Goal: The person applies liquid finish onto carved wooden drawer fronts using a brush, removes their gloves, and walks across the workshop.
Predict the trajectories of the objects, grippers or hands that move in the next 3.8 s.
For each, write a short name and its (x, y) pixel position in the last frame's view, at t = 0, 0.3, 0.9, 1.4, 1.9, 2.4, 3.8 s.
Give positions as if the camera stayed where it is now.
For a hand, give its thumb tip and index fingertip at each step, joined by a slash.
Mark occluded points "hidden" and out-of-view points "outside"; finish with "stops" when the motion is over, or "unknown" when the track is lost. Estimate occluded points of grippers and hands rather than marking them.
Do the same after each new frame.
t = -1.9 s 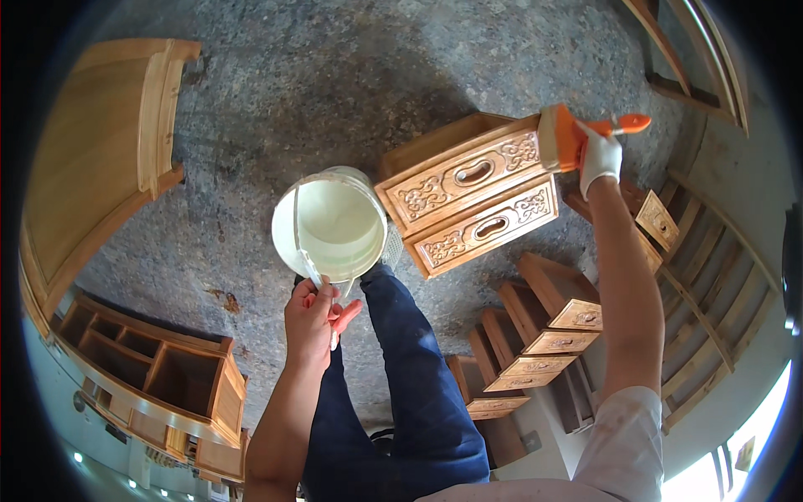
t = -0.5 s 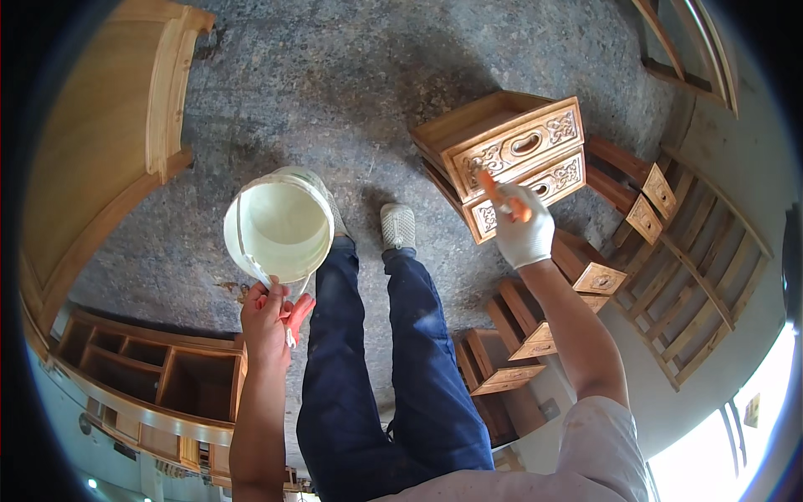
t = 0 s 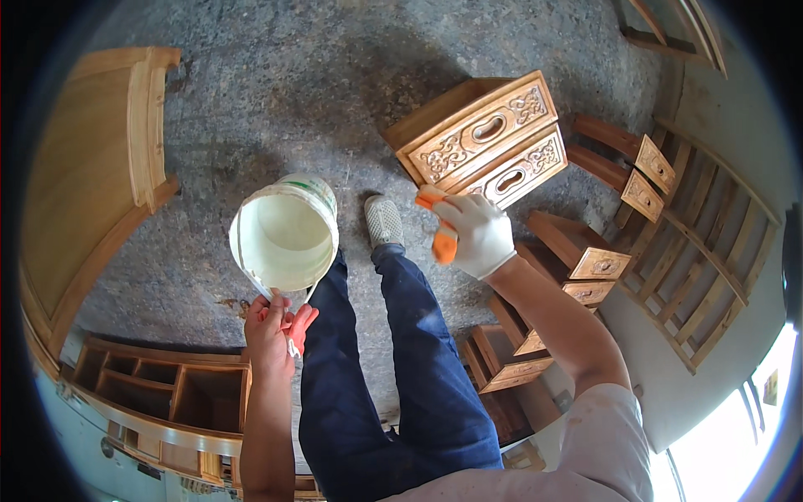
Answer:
small white pail with green label: (285, 233) (301, 232) (303, 227) (303, 235) (293, 265) (267, 311) (76, 441)
wide orange paintbrush: (438, 216) (506, 147) (553, 108) (522, 154) (521, 141) (548, 141) hidden
red and white work gloves: (297, 328) (312, 328) (316, 323) (317, 335) (318, 367) (310, 378) hidden
left hand: (274, 295)/(281, 297) (290, 294)/(297, 298) (293, 290)/(298, 298) (296, 300)/(303, 304) (288, 336)/(296, 338) (276, 366)/(281, 362) unknown
right hand: (452, 214)/(443, 206) (505, 159)/(499, 145) (555, 123)/(553, 111) (524, 157)/(528, 153) (511, 142)/(515, 145) (534, 131)/(539, 126) unknown

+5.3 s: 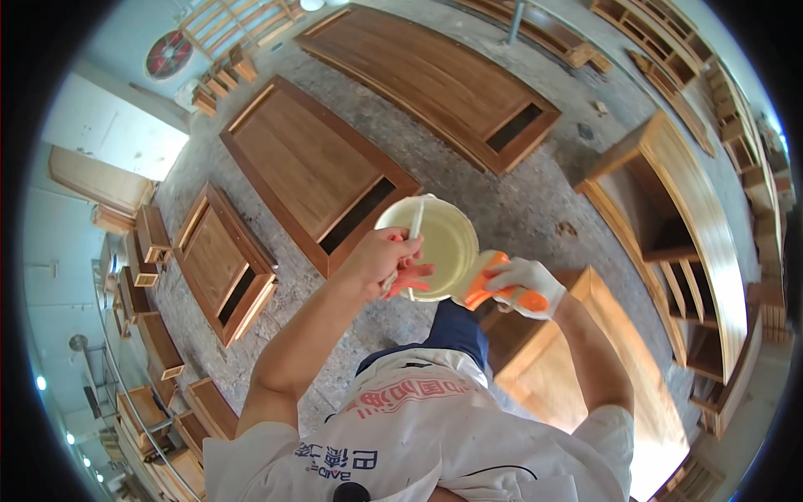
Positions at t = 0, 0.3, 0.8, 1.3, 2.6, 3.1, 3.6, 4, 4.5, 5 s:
small white pail with green label: (430, 246) (428, 123) (365, 24) (296, 17) outside (306, 12) (304, 2) outside outside outside
wide orange paintbrush: (492, 284) (518, 126) (430, 30) (334, 20) outside outside outside outside outside outside
red and white work gloves: (408, 277) (413, 142) (367, 25) (292, 14) outside (300, 11) outside outside outside outside
left hand: (417, 243)/(413, 253) (418, 120)/(417, 125) (361, 18)/(363, 19) (288, 10)/(289, 11) outside (300, 10)/(301, 11) outside outside outside outside
right hand: (503, 300)/(492, 290) (527, 127)/(522, 121) (443, 24)/(444, 26) (336, 4)/(343, 6) outside outside outside outside outside outside

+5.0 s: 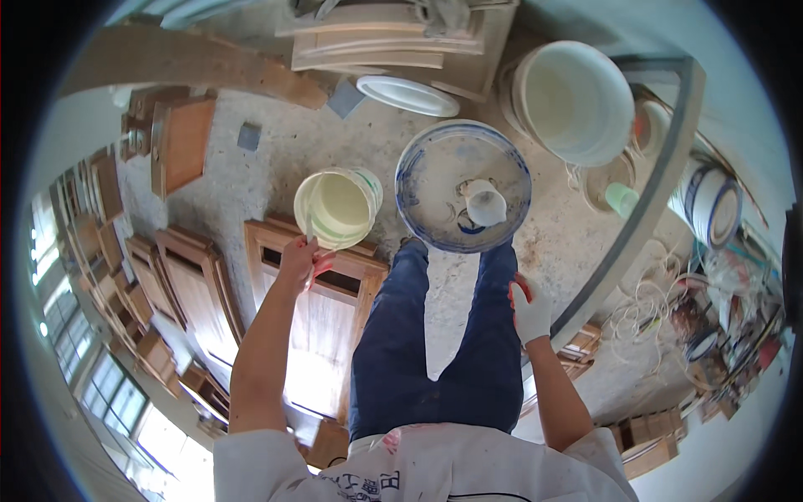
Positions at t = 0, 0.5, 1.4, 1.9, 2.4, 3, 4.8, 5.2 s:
small white pail with green label: (338, 207) (446, 372) (636, 259) (618, 247) stops
dusty blue-rimmed bucket lid: (463, 187) (463, 187) (463, 187) (463, 187) (463, 187) (463, 187) (547, 121) (566, 102)
translucent white measuring cup: (484, 203) (484, 203) (484, 203) (484, 203) (484, 203) (484, 203) (576, 143) (601, 83)
red and white work gloves: (319, 264) outside (392, 372) (378, 387) (375, 390) (383, 387) (475, 126) (511, 92)
left hand: (320, 250)/(322, 252) (362, 497)/(376, 472) (407, 350)/(398, 332) (391, 361)/(378, 349) (383, 365)/(371, 357) (393, 367)/(381, 358) (474, 105)/(469, 102) (514, 73)/(511, 73)
right hand: (515, 287)/(516, 278) (440, 458)/(439, 448) (632, 272)/(628, 270) (595, 267)/(588, 268) (576, 205)/(569, 206) (591, 211)/(590, 211) (585, 172)/(587, 170) (599, 148)/(600, 152)

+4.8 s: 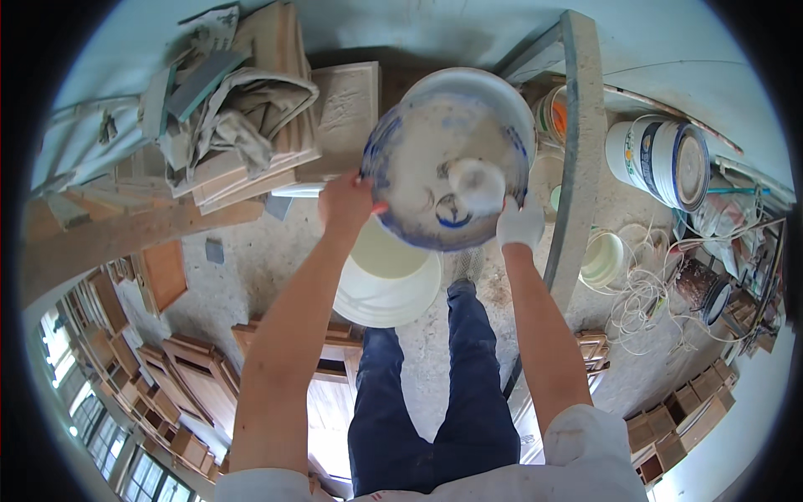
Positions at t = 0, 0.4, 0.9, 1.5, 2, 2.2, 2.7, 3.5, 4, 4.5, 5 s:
dusty blue-rimmed bucket lid: (444, 171) (464, 137) (465, 137) (465, 137) (465, 137) (465, 137) (465, 137) (465, 137) (465, 137) (465, 137) hidden
translucent white measuring cup: (477, 186) (492, 99) (489, 101) (489, 101) (489, 101) (489, 101) (489, 101) (489, 101) hidden hidden hidden
plain white bucket lid: (299, 191) (299, 191) (299, 191) (272, 230) (343, 282) (380, 269) (386, 254) (386, 254) (386, 254) (386, 254) hidden
red and white work gloves: (375, 205) (401, 154) (345, 271) (329, 432) (304, 431) (302, 432) (323, 426) (451, 436) (640, 393) (687, 435) hidden
left hand: (365, 186)/(365, 181) (396, 133)/(397, 132) (327, 244)/(332, 237) (315, 416)/(321, 413) (294, 414)/(297, 409) (295, 413)/(297, 407) (316, 402)/(321, 395) (463, 433)/(444, 442) (676, 373)/(653, 378) (700, 431)/(697, 428) unknown
right hand: (508, 205)/(513, 200) (522, 168)/(527, 171) (388, 218)/(396, 197) (290, 221)/(295, 219) (405, 309)/(407, 313) (440, 295)/(444, 296) (445, 348)/(437, 349) (455, 496)/(439, 466) (597, 476)/(599, 447) (687, 432)/(684, 423) (599, 462)/(591, 461)

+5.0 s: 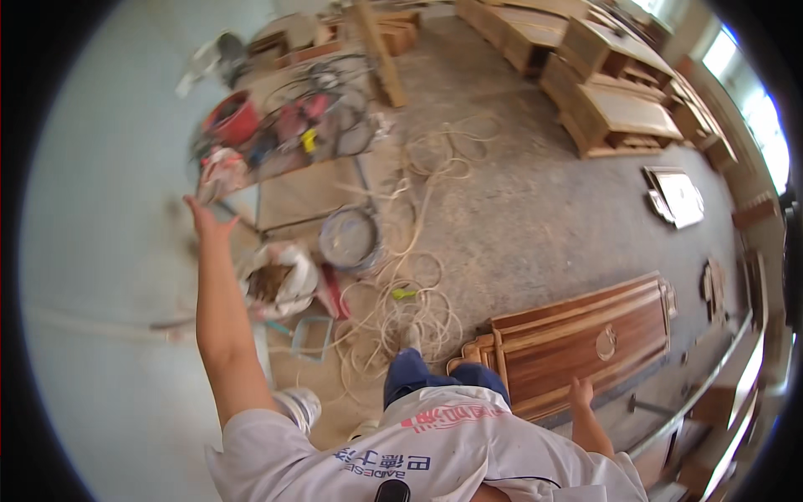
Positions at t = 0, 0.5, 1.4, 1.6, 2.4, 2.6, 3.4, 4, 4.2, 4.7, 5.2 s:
left hand: (187, 202)/(216, 191) (454, 255)/(449, 258) (509, 122)/(502, 129) (510, 77)/(508, 83) (442, 29)/(445, 30) (419, 14)/(419, 16) outside outside outside outside outside
right hand: (567, 373)/(570, 375) (541, 347)/(541, 353) (582, 186)/(577, 191) (578, 114)/(574, 121) (523, 37)/(520, 38) (502, 37)/(503, 41) outside outside outside outside outside

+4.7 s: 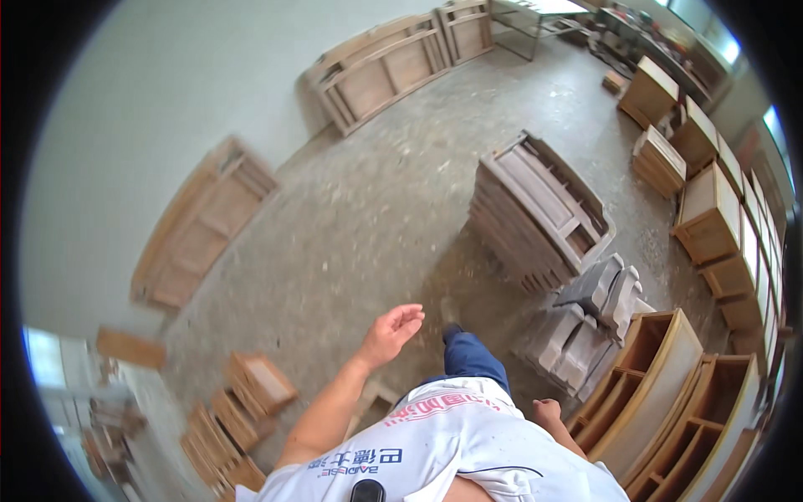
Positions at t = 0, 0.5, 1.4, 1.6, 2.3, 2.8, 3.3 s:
left hand: (416, 323)/(418, 311) (308, 240)/(313, 235) (508, 18)/(509, 21) (506, 30)/(506, 34) (561, 25)/(559, 26) (587, 22)/(584, 24) (616, 30)/(611, 30)
right hand: (535, 403)/(538, 408) (523, 27)/(554, 7) unknown

